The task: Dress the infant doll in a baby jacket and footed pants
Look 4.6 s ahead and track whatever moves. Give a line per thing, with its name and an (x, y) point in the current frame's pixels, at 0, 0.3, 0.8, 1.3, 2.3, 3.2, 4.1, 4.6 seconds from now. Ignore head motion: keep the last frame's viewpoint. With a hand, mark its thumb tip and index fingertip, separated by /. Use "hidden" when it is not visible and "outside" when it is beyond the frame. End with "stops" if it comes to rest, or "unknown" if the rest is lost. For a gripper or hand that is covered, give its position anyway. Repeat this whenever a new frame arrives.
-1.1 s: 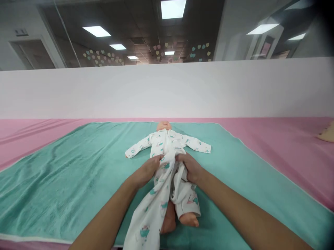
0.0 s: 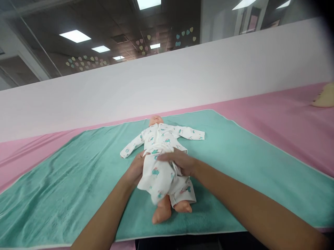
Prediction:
white patterned baby pants: (164, 176) (164, 178) (165, 177) (166, 174) (172, 178) (165, 216) (166, 193) (163, 191)
left hand: (155, 157)/(157, 157) (149, 150)/(157, 146) unknown
right hand: (158, 159)/(155, 159) (157, 162)/(154, 161) (160, 153)/(157, 157) (161, 170)/(158, 171) (159, 170)/(164, 172) (167, 207)/(164, 194) (163, 155)/(166, 163) (167, 145)/(169, 145)

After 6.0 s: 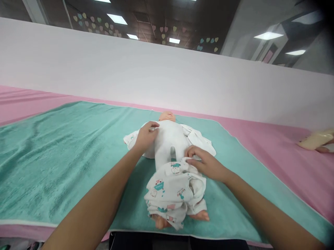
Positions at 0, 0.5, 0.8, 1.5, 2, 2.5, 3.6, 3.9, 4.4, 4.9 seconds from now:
white patterned baby pants: (175, 191) (182, 180) (180, 176) (172, 169) (173, 166) (172, 163) (172, 165) (174, 166) stops
white patterned baby jacket: (183, 138) (175, 128) stops
left hand: (157, 130)/(159, 126) (179, 152)/(172, 154) (166, 140)/(159, 137) (165, 133)/(161, 129) (164, 131)/(160, 131) unknown
right hand: (188, 160)/(191, 161) (180, 133)/(182, 135) (181, 145)/(187, 145) (190, 141)/(194, 148) (182, 129)/(183, 133) (183, 133)/(186, 138) (186, 139)/(188, 137) (189, 139)/(189, 136) (185, 132)/(184, 131) (185, 129)/(185, 132)

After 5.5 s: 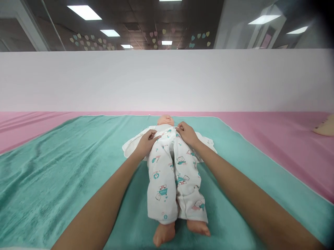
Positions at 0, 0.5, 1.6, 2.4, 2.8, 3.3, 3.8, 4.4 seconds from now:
left hand: (160, 136)/(159, 136) (162, 135)/(160, 134) (156, 135)/(150, 139) (152, 132)/(150, 137) (149, 139)/(149, 138) (153, 145)/(151, 146) (155, 145)/(154, 143) (161, 149)/(162, 143)
right hand: (177, 129)/(178, 130) (174, 129)/(175, 131) (171, 125)/(173, 129) (177, 131)/(178, 135) (180, 133)/(182, 136) (183, 145)/(182, 144) (181, 144)/(176, 144) (179, 146)/(175, 144)

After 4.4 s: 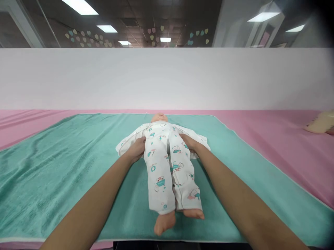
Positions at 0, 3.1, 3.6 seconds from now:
left hand: (156, 146)/(158, 140) (153, 136)/(155, 134) (153, 136)/(154, 134)

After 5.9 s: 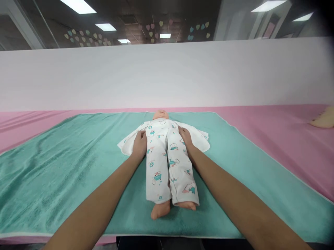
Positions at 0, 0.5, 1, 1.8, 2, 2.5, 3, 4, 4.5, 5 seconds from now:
white patterned baby pants: (168, 162) (166, 158) (166, 159) (164, 155) (165, 158) (165, 168) (166, 181) stops
white patterned baby jacket: (163, 127) (163, 127) (163, 127) (163, 127) (163, 127) (163, 127) (165, 132) (162, 134) (163, 129) (163, 134)
left hand: (149, 132)/(149, 133) (149, 134)/(147, 139) (164, 224)/(163, 211) (143, 211)/(148, 200) (145, 209)/(147, 203) (135, 244)/(141, 246) (134, 144)/(136, 138) (136, 128)/(143, 126) (160, 130)/(166, 128) (149, 120)/(151, 121)

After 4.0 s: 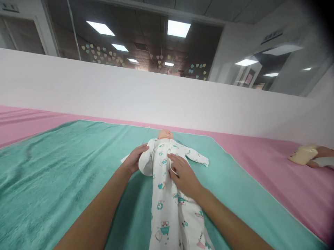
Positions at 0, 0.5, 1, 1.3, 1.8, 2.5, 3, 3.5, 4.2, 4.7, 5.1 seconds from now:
left hand: (151, 147)/(156, 146) (177, 154)/(180, 152) (160, 140)/(161, 141) (166, 139)/(165, 141) (168, 136)/(168, 136) (167, 141)/(166, 143) (168, 140)/(168, 141) (169, 140)/(168, 140) (168, 147)/(169, 148) stops
right hand: (173, 167)/(174, 170) (182, 165)/(179, 169) (181, 145)/(180, 147) (170, 141)/(172, 143) (173, 135)/(171, 137) (172, 138)/(170, 141) (173, 137)/(171, 141) (171, 141)/(169, 140) (172, 151)/(175, 150) (172, 153)/(172, 149) (172, 149)/(172, 152)

